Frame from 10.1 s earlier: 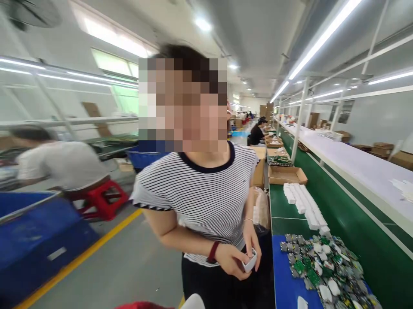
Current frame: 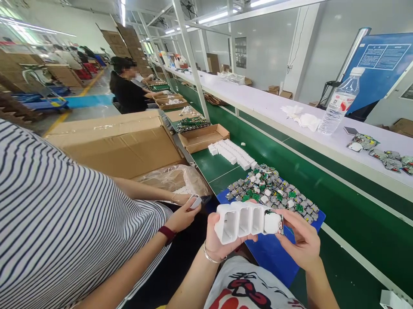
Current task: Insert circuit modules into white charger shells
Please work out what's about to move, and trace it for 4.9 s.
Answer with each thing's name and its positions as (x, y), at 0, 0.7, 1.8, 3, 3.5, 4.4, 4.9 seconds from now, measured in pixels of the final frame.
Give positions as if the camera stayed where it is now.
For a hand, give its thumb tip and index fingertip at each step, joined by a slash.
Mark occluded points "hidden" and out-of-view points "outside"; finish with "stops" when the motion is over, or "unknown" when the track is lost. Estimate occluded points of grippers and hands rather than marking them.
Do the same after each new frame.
second bunch of four white charger shells: (245, 221) (254, 218) (254, 226) (260, 230) (254, 226) (242, 230) (244, 231)
circuit module with white pad: (273, 223) (279, 222) (279, 231) (283, 233) (271, 230) (258, 229) (261, 230)
left hand: (220, 212)/(252, 203) (234, 204)/(257, 206) (233, 214)/(254, 212) (239, 219)/(261, 219) (242, 218)/(259, 218) (228, 223)/(240, 223) (232, 222)/(247, 220)
right hand: (279, 234)/(281, 214) (284, 234)/(288, 214) (283, 241)/(282, 220) (287, 229)/(272, 213) (270, 223)/(264, 218) (280, 221)/(286, 216) (279, 222)/(286, 209)

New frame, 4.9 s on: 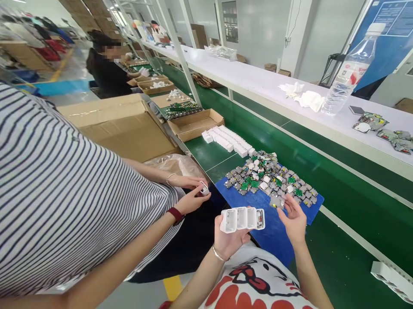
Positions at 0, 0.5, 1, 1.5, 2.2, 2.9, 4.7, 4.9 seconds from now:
second bunch of four white charger shells: (243, 220) (245, 224) (245, 224) (250, 223) (265, 221) (264, 211) outside outside
circuit module with white pad: (260, 219) (263, 220) (266, 222) (269, 224) (281, 224) (279, 215) outside outside
grey circuit module: (277, 203) (262, 225) (263, 225) (261, 224) (273, 221) (271, 212) outside outside
circuit module with white pad: hidden hidden hidden hidden hidden hidden (284, 260) (292, 251)
left hand: (228, 212)/(245, 209) (229, 217)/(254, 210) (231, 218)/(254, 209) (234, 214)/(254, 206) (252, 209)/(266, 211) (255, 203)/(268, 207) outside outside
right hand: (279, 209)/(286, 195) (269, 236)/(272, 218) (269, 236)/(271, 218) (271, 229)/(269, 210) (282, 206)/(274, 206) (295, 191)/(296, 188) (282, 262)/(286, 252) (293, 267)/(299, 246)

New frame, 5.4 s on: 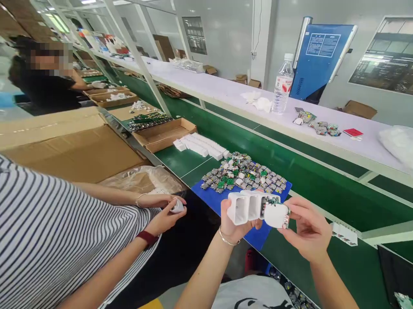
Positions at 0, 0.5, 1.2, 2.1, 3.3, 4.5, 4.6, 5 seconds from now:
second bunch of four white charger shells: (252, 208) (243, 189) (207, 175) (215, 168) (218, 178) (225, 193) (223, 196) (187, 214)
circuit module with white pad: hidden hidden hidden (237, 169) (238, 179) (239, 198) (237, 201) (205, 211)
grey circuit module: hidden hidden hidden (230, 168) (233, 179) (232, 197) (231, 200) (196, 212)
circuit module with white pad: (276, 215) (252, 189) (211, 175) (208, 162) (220, 175) (224, 190) (223, 193) (186, 213)
left hand: (231, 198)/(259, 192) (225, 181)/(253, 172) (190, 167)/(222, 159) (195, 162)/(213, 162) (203, 173)/(224, 167) (214, 183)/(228, 187) (212, 187)/(227, 190) (172, 211)/(182, 208)
right hand: (281, 228)/(290, 209) (258, 202)/(260, 185) (221, 183)/(213, 166) (214, 170)/(207, 157) (223, 185)/(220, 166) (219, 191)/(214, 181) (220, 192)/(215, 183) (226, 202)/(232, 192)

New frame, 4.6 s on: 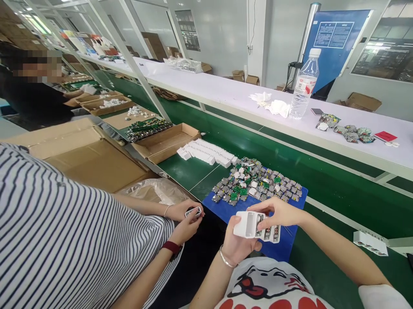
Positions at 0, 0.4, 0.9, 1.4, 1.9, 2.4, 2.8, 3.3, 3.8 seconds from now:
second bunch of four white charger shells: (257, 227) (215, 248) (219, 234) (245, 210) (248, 213) (241, 216) (239, 222) (246, 223) (251, 227)
circuit module with white pad: (276, 233) (234, 242) (235, 229) hidden hidden hidden hidden hidden (274, 228)
grey circuit module: (267, 231) (225, 244) (227, 229) hidden hidden hidden hidden hidden (265, 227)
circuit module with white pad: (259, 225) (214, 246) (218, 231) hidden hidden hidden hidden hidden hidden
circuit module with white pad: hidden (247, 210) (256, 204) (258, 209) (247, 214) (241, 221) (242, 227) (243, 222) (246, 228)
left hand: (243, 215)/(260, 218) (198, 246)/(209, 241) (200, 228)/(221, 225) (235, 203)/(252, 204) (235, 206)/(254, 202) (228, 215)/(244, 198) (228, 224)/(245, 201) (230, 219)/(249, 212) (236, 222)/(254, 217)
right hand: (258, 227)/(245, 211) (245, 217)/(250, 204) (252, 207)/(255, 202) (256, 216)/(253, 202) (257, 222)/(250, 204) (252, 231)/(244, 214) (252, 235)/(241, 221) (248, 231)/(241, 211) (255, 238)/(246, 216)

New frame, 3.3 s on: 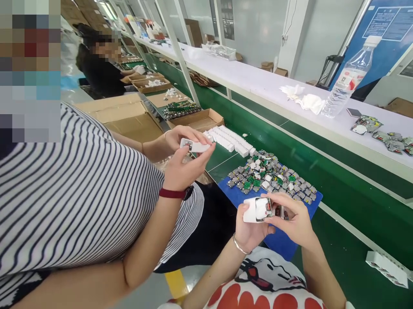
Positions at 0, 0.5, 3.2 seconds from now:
second bunch of four white charger shells: (263, 210) (268, 216) (344, 193)
left hand: (249, 203)/(268, 201) (254, 207)/(272, 207) (259, 225)/(264, 229)
right hand: (267, 218)/(264, 197) (273, 226)/(269, 203) (338, 189)/(352, 190)

